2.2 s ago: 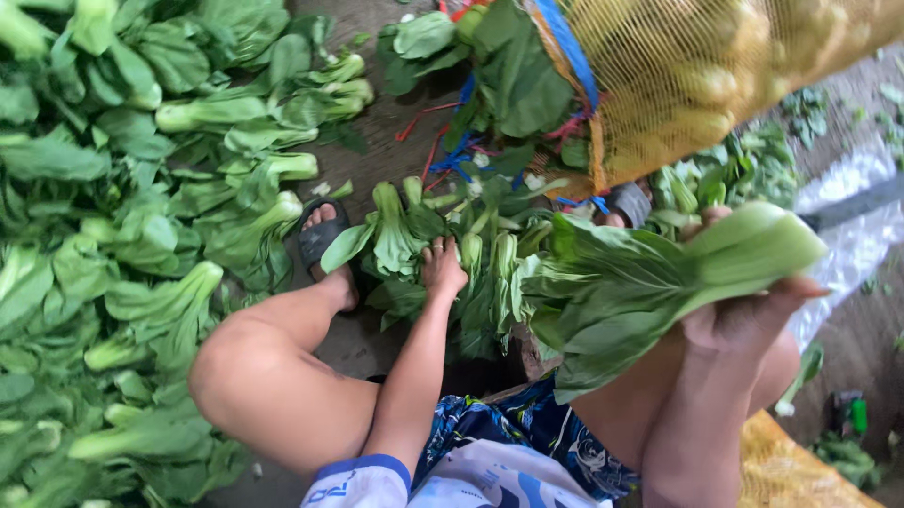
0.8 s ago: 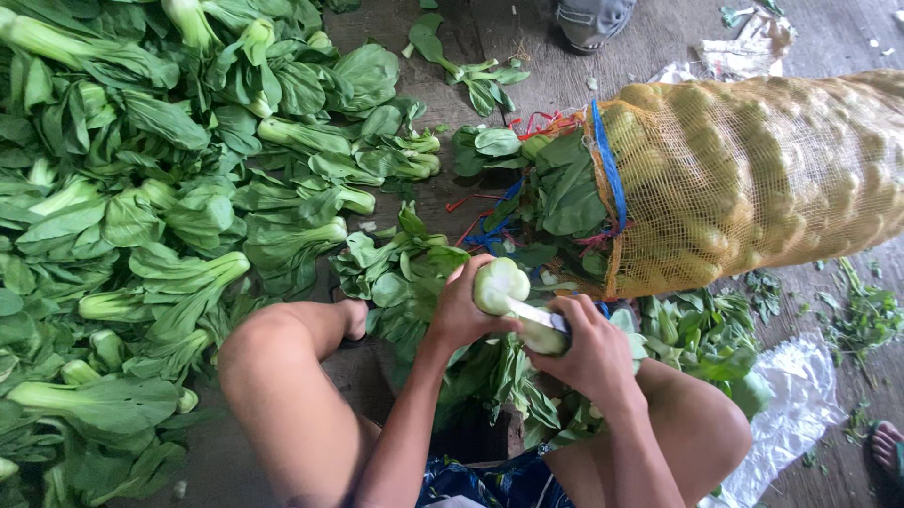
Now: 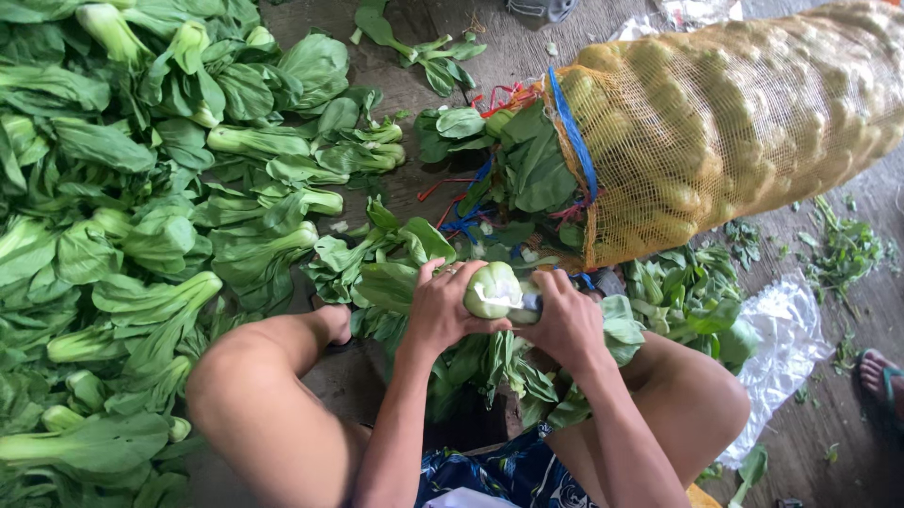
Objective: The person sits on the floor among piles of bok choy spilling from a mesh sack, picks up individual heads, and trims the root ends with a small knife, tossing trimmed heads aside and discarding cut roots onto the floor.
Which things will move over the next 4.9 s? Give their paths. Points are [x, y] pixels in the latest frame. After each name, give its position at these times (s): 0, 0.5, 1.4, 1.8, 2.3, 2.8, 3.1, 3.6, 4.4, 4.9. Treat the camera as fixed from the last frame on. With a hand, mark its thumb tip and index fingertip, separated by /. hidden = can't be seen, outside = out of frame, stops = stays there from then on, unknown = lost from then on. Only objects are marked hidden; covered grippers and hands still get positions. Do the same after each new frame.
black-handled knife: [523, 301] [551, 295] hidden hidden [535, 244] [605, 269] [509, 296] [507, 283] [489, 311] [514, 313]
large bok choy head: [528, 313] [523, 323] [569, 223] [621, 224] [501, 286] [308, 110] hidden hidden hidden hidden
bok choy head: [490, 294] [490, 263] [440, 234] hidden hidden hidden hidden hidden hidden hidden
bok choy head: hidden hidden hidden hidden hidden hidden hidden [460, 290] [472, 299] [476, 314]
left hand: [512, 332]/[481, 263] [467, 267]/[467, 233] [385, 201]/[398, 195] [408, 208]/[386, 204] [510, 292]/[511, 268] [190, 163]/[221, 121] [286, 205]/[294, 175] [463, 265]/[441, 243] [495, 322]/[468, 283] [499, 341]/[478, 301]
right hand: [512, 324]/[538, 273] [525, 336]/[520, 287] [575, 226]/[593, 196] [608, 210]/[625, 188] [523, 263]/[524, 250] [568, 270]/[563, 271] [484, 294]/[509, 293] [472, 304]/[471, 275] [509, 293]/[519, 319] [526, 287]/[531, 312]

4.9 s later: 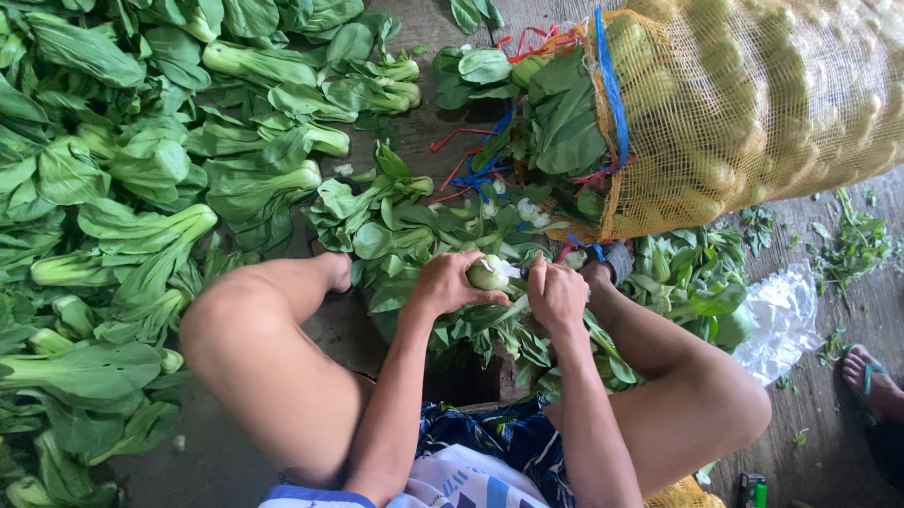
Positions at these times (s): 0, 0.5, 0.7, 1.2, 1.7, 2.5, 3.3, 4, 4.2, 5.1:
black-handled knife: [523, 279] [536, 271] [524, 274] [594, 258] [607, 274] [513, 270] [549, 258] [572, 269] [592, 270] hidden
bok choy head: [486, 277] [509, 279] [501, 303] [547, 296] [558, 313] [510, 285] [507, 291] [516, 281] [515, 280] [521, 243]
small bok choy head: hidden hidden hidden [459, 256] [472, 253] [490, 256] [475, 257] [491, 262] [494, 264] [497, 233]
left hand: [507, 307]/[488, 263] [502, 252]/[505, 242] [494, 245]/[502, 241] [473, 253]/[458, 244] [488, 254]/[471, 242] [514, 274]/[495, 237] [490, 253]/[488, 240] [508, 298]/[502, 242] [514, 291]/[509, 247] [433, 210]/[412, 203]
right hand: [539, 255]/[540, 280] [509, 276]/[513, 271] [500, 285]/[506, 264] [566, 272]/[563, 247] [576, 287]/[575, 258] [491, 297]/[505, 259] [509, 278]/[508, 241] [542, 257]/[534, 245] [573, 248]/[562, 243] [514, 231]/[515, 205]

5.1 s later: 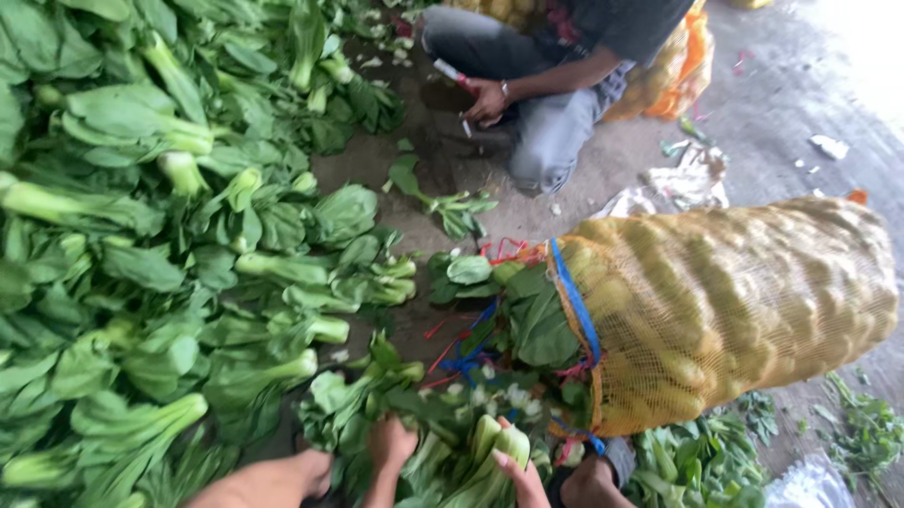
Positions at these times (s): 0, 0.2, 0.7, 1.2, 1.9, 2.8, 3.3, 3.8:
black-handled knife: hidden hidden hidden hidden outside [526, 501] [595, 484] [572, 495]
bok choy head: [508, 454] [509, 456] [541, 483] outside outside [521, 499] [555, 507] [538, 507]
small bok choy head: [483, 443] [484, 444] [514, 458] outside [522, 488] [517, 473] [532, 479] [518, 468]
leafy bok choy head: [417, 416] [419, 424] [430, 447] [443, 428] [482, 473] [479, 491] outside [481, 505]
left hand: [419, 413]/[399, 403] [417, 436]/[399, 409] [438, 430]/[423, 418] [377, 390]/[427, 374] outside/[483, 452] outside/[485, 480] [482, 493]/[480, 461] [472, 457]/[483, 454]
right hand: [498, 443]/[500, 408] [504, 450]/[500, 414] [533, 486]/[541, 435] outside/[602, 466] outside/[529, 464] outside/[528, 461] outside/[548, 455] outside/[530, 455]

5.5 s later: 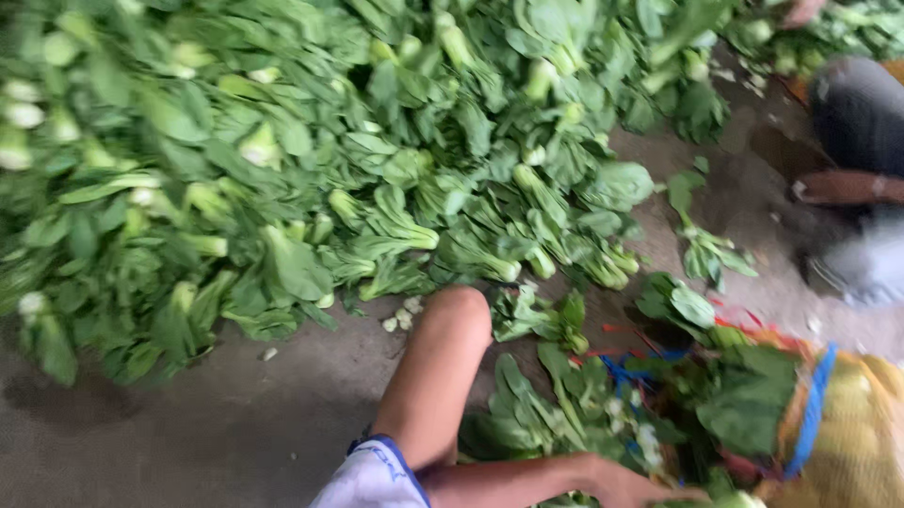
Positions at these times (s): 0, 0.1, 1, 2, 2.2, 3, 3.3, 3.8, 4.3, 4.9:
black-handled knife: hidden hidden outside outside outside [742, 490] [738, 463] [656, 456] [679, 457] [685, 468]
leafy bok choy head: [718, 494] outside hidden hidden hidden hidden hidden hidden hidden hidden
small bok choy head: hidden hidden hidden [624, 436] [633, 439] [619, 385] [627, 402] [637, 426] [626, 439] [652, 472]
left hand: outside/[716, 495] outside [591, 294]/[600, 305] [635, 443]/[632, 432] [647, 448]/[644, 446] [631, 396]/[633, 388] [628, 412]/[636, 402] [643, 445]/[638, 432] [621, 455]/[633, 438] [635, 441]/[669, 451]

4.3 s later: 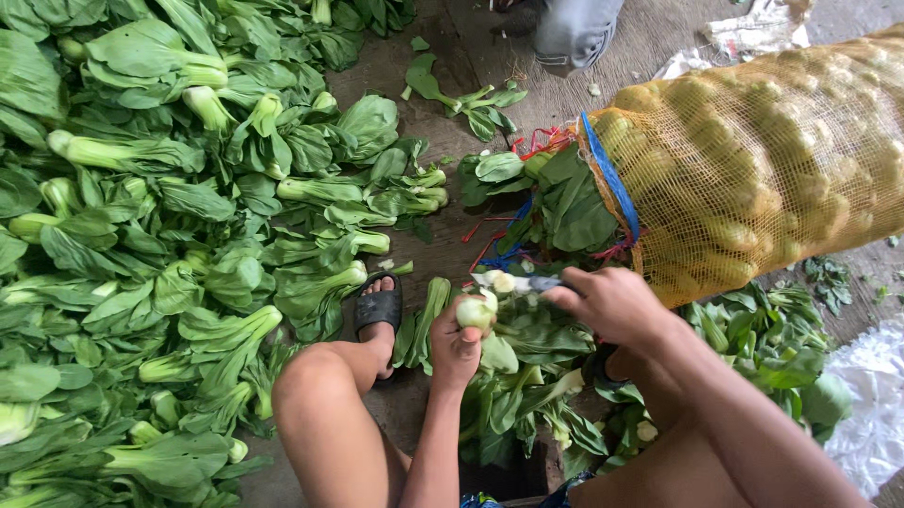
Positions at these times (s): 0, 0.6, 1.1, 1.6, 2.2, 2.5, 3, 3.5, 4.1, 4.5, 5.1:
black-handled knife: [530, 284] [535, 289] [590, 316] [610, 291] [533, 323] [539, 336] [540, 348] [548, 356] [593, 270] [620, 227] [609, 227]
small bok choy head: [476, 315] [520, 314] [607, 340] [596, 320] [574, 349] [580, 358] [578, 362] [589, 366] [590, 324] [600, 280] hidden
bok choy head: [425, 322] [425, 322] [429, 307] [453, 309] [508, 313] [513, 326] [514, 338] [521, 352] [538, 320] [559, 277] hidden
left hand: [473, 334]/[489, 304] [486, 307]/[526, 283] [452, 289]/[412, 275] [465, 302]/[454, 290] [517, 333]/[505, 289] [515, 352]/[519, 305] [507, 367]/[534, 328] [505, 376]/[530, 355] [545, 335]/[544, 266] [560, 313]/[554, 260] [496, 297]/[507, 296]
right hand: [550, 298]/[570, 292] [516, 334]/[523, 309] [607, 363]/[627, 329] [589, 338]/[589, 308] [569, 368]/[578, 331] [576, 375]/[586, 341] [580, 374]/[583, 342] [586, 374]/[586, 344] [574, 338]/[565, 305] [577, 288]/[584, 264] [627, 272]/[621, 281]

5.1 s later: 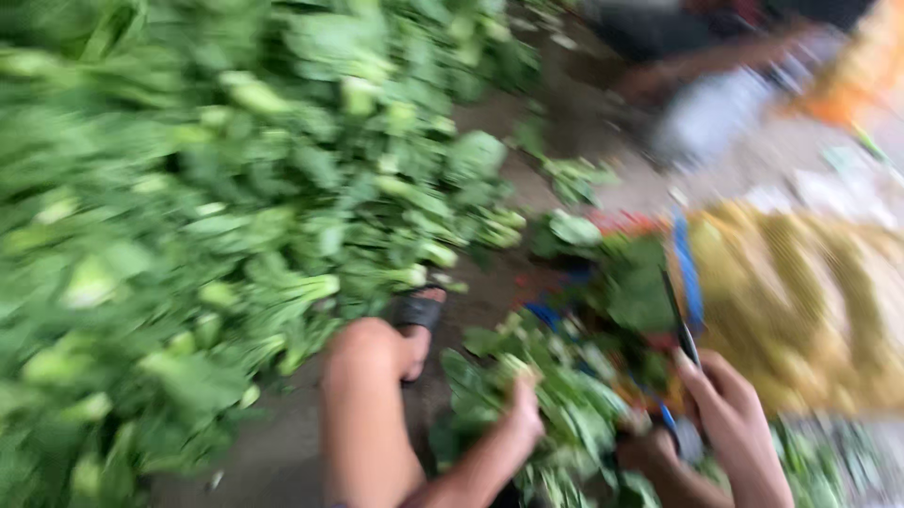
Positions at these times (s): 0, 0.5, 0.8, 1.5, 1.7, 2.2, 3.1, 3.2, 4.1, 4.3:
black-handled knife: [681, 322] [853, 426] [883, 466] outside outside [861, 454] [817, 425] [805, 425] [642, 425] [605, 430]
bunch of bok choy: [638, 293] [638, 293] [638, 293] [630, 292] [615, 293] [539, 322] [501, 357] [496, 355] [499, 342] [499, 342]
plump bok choy head: hidden hidden hidden hidden hidden hidden [510, 393] [507, 395] [531, 400] [541, 401]
left hand: [541, 351]/[549, 354] [449, 295]/[471, 291] [542, 340]/[534, 330] [625, 274]/[613, 287] [608, 281]/[594, 292] [515, 331]/[503, 313] [507, 388]/[499, 341] [514, 418]/[509, 362] [543, 439]/[533, 379] [559, 440]/[548, 389]
right hand: [689, 368]/[677, 375] [833, 456]/[808, 437] [862, 495]/[831, 468] outside/[851, 500] outside/[850, 493] [833, 485]/[811, 476] [786, 459]/[772, 450] [779, 457]/[763, 448] [640, 449]/[649, 446] [607, 440]/[630, 451]

